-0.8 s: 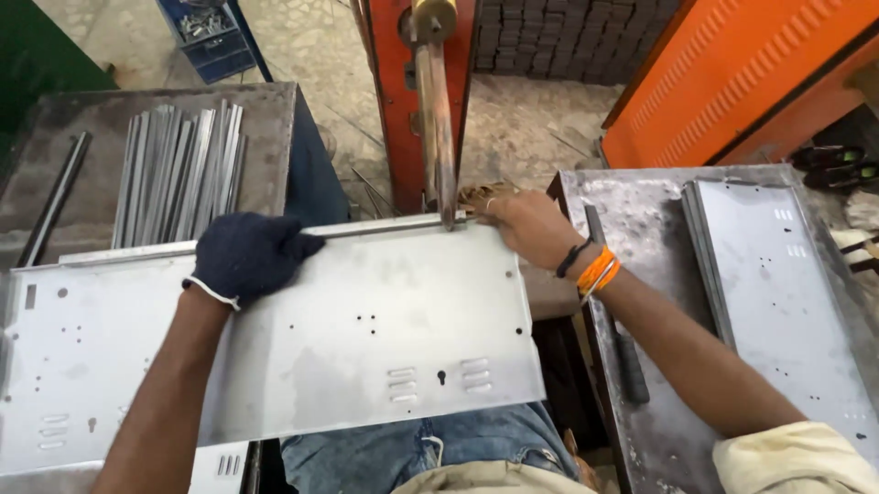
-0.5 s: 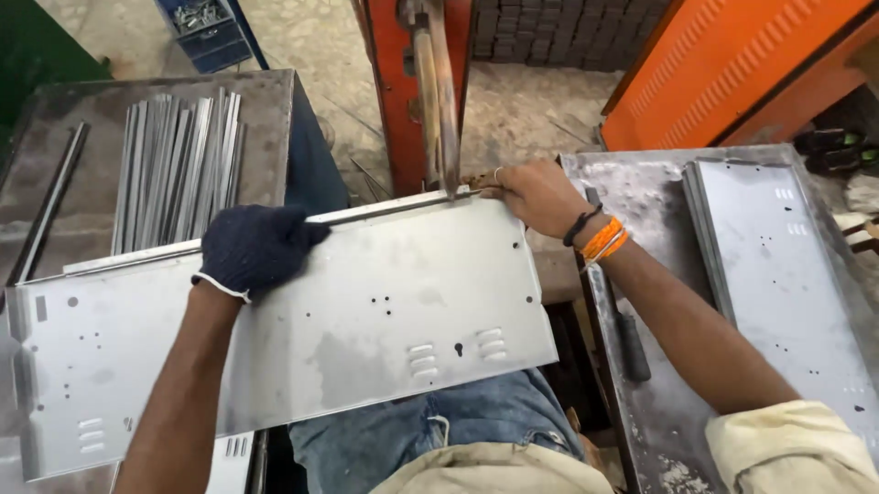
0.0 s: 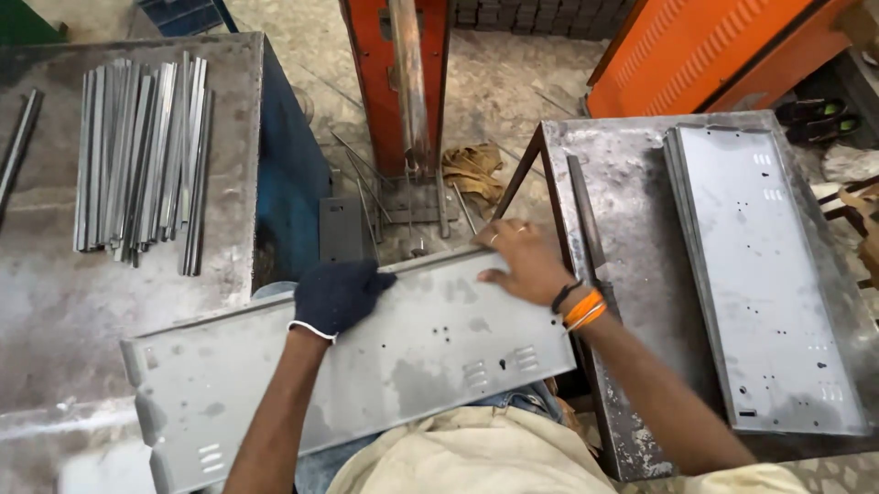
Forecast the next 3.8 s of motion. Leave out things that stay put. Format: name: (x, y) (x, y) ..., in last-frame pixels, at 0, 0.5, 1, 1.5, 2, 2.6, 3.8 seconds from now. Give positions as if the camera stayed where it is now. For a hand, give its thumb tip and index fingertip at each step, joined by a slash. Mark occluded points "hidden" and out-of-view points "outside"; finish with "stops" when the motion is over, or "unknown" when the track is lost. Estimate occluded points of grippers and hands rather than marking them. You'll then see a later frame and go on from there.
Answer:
grey sheet-metal panel with vents: (350, 364) (360, 369) (326, 402) (157, 452) (192, 401) stops
long thin metal strip: (350, 279) (362, 291) (576, 279) (341, 293) (450, 307) (722, 314) (857, 264)
grey sheet-metal panel with vents: (766, 274) (766, 274) (766, 274) (766, 274) (766, 274) (766, 274) (653, 280)
left hand: (389, 279)/(367, 282) (392, 309)/(373, 286) (317, 309)/(309, 309) (43, 459)/(20, 455) (435, 303)/(447, 300) (597, 317)/(597, 312) (627, 301)/(625, 282)
right hand: (480, 274)/(478, 240) (416, 290)/(421, 257) (591, 287)/(607, 277) (408, 305)/(419, 299) (466, 326)/(477, 318) (707, 290)/(711, 292) (688, 260)/(680, 261)

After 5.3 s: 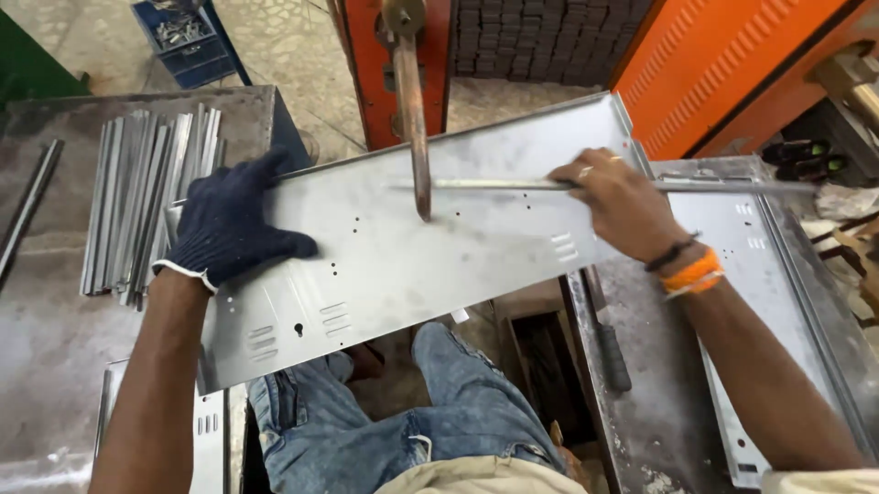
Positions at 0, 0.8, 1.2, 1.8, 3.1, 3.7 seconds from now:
long thin metal strip: (604, 185) (437, 152) (468, 156) (472, 156) (474, 156) (479, 157)
grey sheet-metal panel with vents: (419, 240) (444, 239) (458, 242) (478, 250) (473, 244) (471, 247)
left hand: (315, 244)/(277, 157) (232, 172)/(238, 165) (180, 257)/(191, 262) (209, 302)/(200, 301) (230, 296)/(227, 300) (227, 298)/(218, 304)
right hand: (569, 190)/(556, 180) (452, 156)/(481, 165) (469, 161)/(486, 155) (478, 166)/(487, 159) (477, 163)/(488, 158) (480, 164)/(494, 162)

